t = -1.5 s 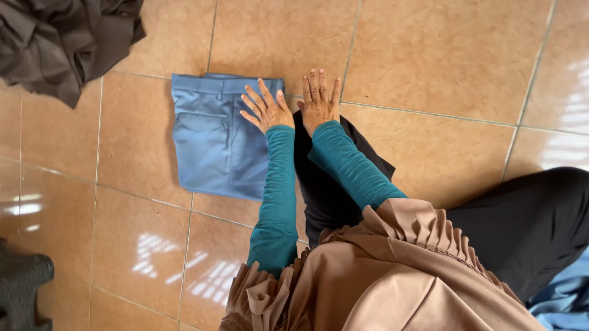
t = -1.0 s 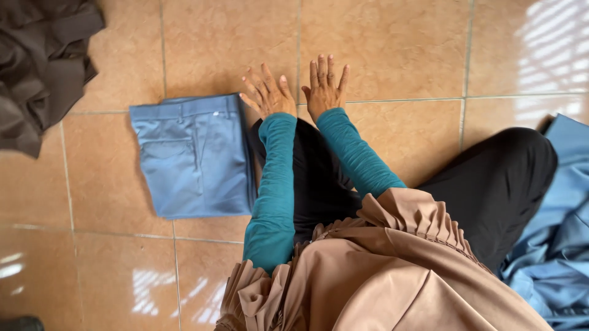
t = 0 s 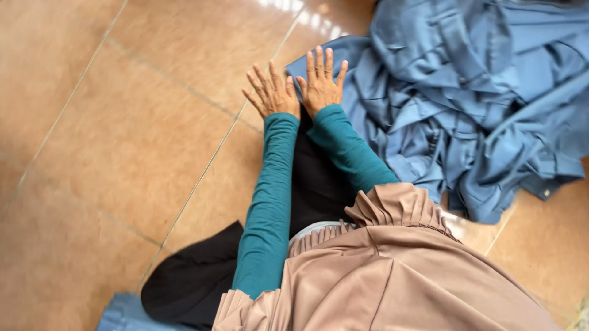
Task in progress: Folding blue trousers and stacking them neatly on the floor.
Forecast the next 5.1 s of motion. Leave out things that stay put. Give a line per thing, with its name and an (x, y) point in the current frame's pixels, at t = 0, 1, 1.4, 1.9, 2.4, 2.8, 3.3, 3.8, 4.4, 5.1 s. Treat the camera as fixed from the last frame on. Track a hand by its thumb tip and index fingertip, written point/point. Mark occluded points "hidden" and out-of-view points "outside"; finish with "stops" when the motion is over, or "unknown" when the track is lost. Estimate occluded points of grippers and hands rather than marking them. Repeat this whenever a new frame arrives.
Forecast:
blue trousers: (451, 46) (443, 64) (421, 52) (374, 55) (362, 39) (344, 34) (344, 23) (333, 52) (234, 109) (193, 133)
left hand: (291, 79)/(269, 61) (324, 83)/(310, 83) (247, 88)/(245, 76) (273, 112)/(280, 78) (270, 102)/(264, 100) (258, 90)/(254, 85) (232, 67)/(229, 70) (205, 103)/(201, 92) (126, 250)/(117, 249) (180, 182)/(177, 176)
right hand: (297, 77)/(311, 51) (356, 111)/(358, 107) (420, 80)/(460, 64) outside (272, 6)/outside (258, 17)/(259, 12) (250, 57)/(245, 53) (238, 85)/(238, 81) (213, 146)/(215, 145) (207, 150)/(209, 150)

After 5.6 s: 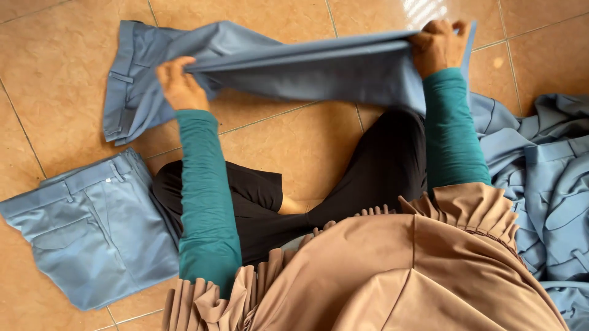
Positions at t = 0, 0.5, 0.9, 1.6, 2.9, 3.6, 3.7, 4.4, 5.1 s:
blue trousers: (285, 66) (230, 99) (224, 91) (242, 95) (243, 77) (237, 79) (236, 79) (244, 69) (247, 75)
left hand: (187, 84)/(193, 61) (124, 143)/(104, 127) (234, 105)/(240, 110) (256, 109)/(249, 98) (245, 66)/(231, 48) (280, 79)/(266, 58) (280, 78)/(266, 58) (287, 76)/(274, 56) (254, 69)/(232, 56)
right hand: (417, 38)/(409, 35) (346, 145)/(327, 136) (363, 91)/(368, 84) (368, 104)/(378, 96) (353, 44)/(366, 22) (378, 74)/(393, 67) (378, 74)/(393, 72) (394, 62)/(405, 46) (384, 47)/(406, 33)

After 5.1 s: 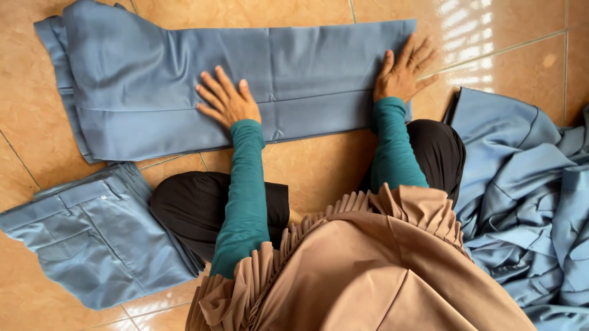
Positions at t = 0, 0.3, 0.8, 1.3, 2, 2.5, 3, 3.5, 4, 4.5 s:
blue trousers: (235, 83) (234, 88) (234, 88) (242, 92) (253, 91) (285, 92) (329, 88) (281, 83) (263, 80) (263, 80)
left hand: (242, 81)/(216, 68) (307, 61)/(300, 35) (265, 113)/(255, 93) (270, 141)/(268, 142) (280, 145)/(276, 146) (304, 140)/(305, 135) (385, 133)/(395, 114) (290, 103)/(281, 94) (315, 88)/(308, 64) (317, 86)/(309, 63)
right hand: (388, 51)/(414, 34) (353, 62)/(370, 38) (391, 75)/(422, 49) (390, 83)/(408, 69) (389, 83)/(404, 81) (457, 79)/(451, 74) (490, 35)/(503, 13) (340, 93)/(340, 86) (326, 73)/(334, 47) (349, 47)/(359, 18)

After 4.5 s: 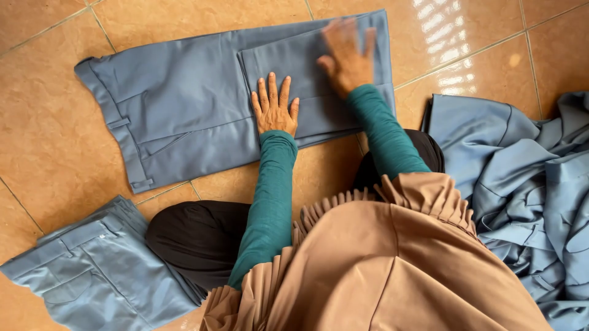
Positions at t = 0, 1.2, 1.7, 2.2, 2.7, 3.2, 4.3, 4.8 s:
blue trousers: (244, 97) (258, 97) (276, 110) (281, 131) (281, 111) (294, 99) (282, 102) (282, 102)
left hand: (297, 98)/(286, 77) (302, 122)/(285, 103) (317, 163)/(290, 128) (331, 158)/(353, 140) (354, 171)/(348, 166) (250, 141)/(239, 139) (258, 136)/(237, 126) (255, 136)/(233, 126)
right hand: (322, 58)/(329, 30) (391, 70)/(407, 54) (414, 90)/(419, 72) (327, 104)/(328, 70) (324, 126)/(318, 106) (335, 108)/(327, 88) (325, 102)/(332, 82) (269, 98)/(261, 78)

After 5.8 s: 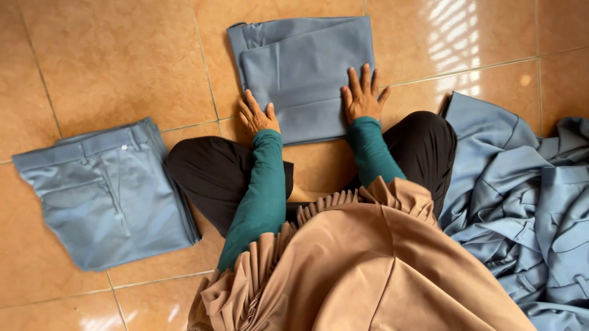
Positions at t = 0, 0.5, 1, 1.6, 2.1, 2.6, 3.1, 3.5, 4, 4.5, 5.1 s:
blue trousers: (306, 78) (308, 83) (270, 110) (315, 75) (318, 85) (332, 82) (332, 82) (332, 82) (338, 75) (342, 78) (293, 78)
left hand: (270, 105)/(247, 92) (275, 115)/(252, 119) (260, 113)/(230, 118) (309, 131)/(316, 148) (284, 137)/(251, 141) (333, 114)/(327, 95) (322, 81)/(311, 59) (324, 76)/(314, 54) (290, 86)/(263, 76) (297, 87)/(279, 89) (243, 76)/(226, 73)
right hand: (342, 88)/(350, 70) (327, 132)/(342, 93) (329, 152)/(314, 128) (338, 125)/(346, 108) (361, 120)/(370, 103) (347, 108)/(354, 87) (357, 78)/(371, 57) (355, 73)/(369, 52) (381, 61)/(388, 47) (379, 69)/(393, 64) (341, 63)/(347, 52)

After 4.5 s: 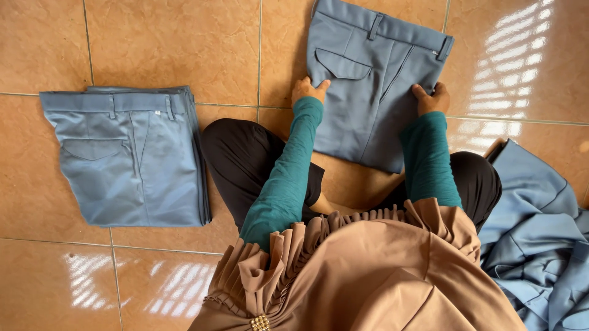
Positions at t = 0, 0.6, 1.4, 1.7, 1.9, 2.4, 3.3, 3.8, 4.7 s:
blue trousers: (375, 85) (331, 69) (128, 163) (137, 160) (115, 170) (123, 157) stops
left hand: (328, 82)/(309, 80) (280, 56)/(263, 50) (73, 172)/(53, 176) (90, 173)/(66, 178) (92, 161)/(43, 158) (153, 144)/(126, 137) (171, 118)/(145, 106) (198, 108)/(176, 95) (378, 98)/(368, 76)
right hand: (414, 85)/(429, 83) (381, 67)/(390, 57) (156, 158)/(163, 143) (164, 161)/(173, 145) (159, 144)/(151, 121) (147, 134)/(131, 114) (173, 107)/(163, 83) (203, 97)/(202, 73) (381, 94)/(398, 76)

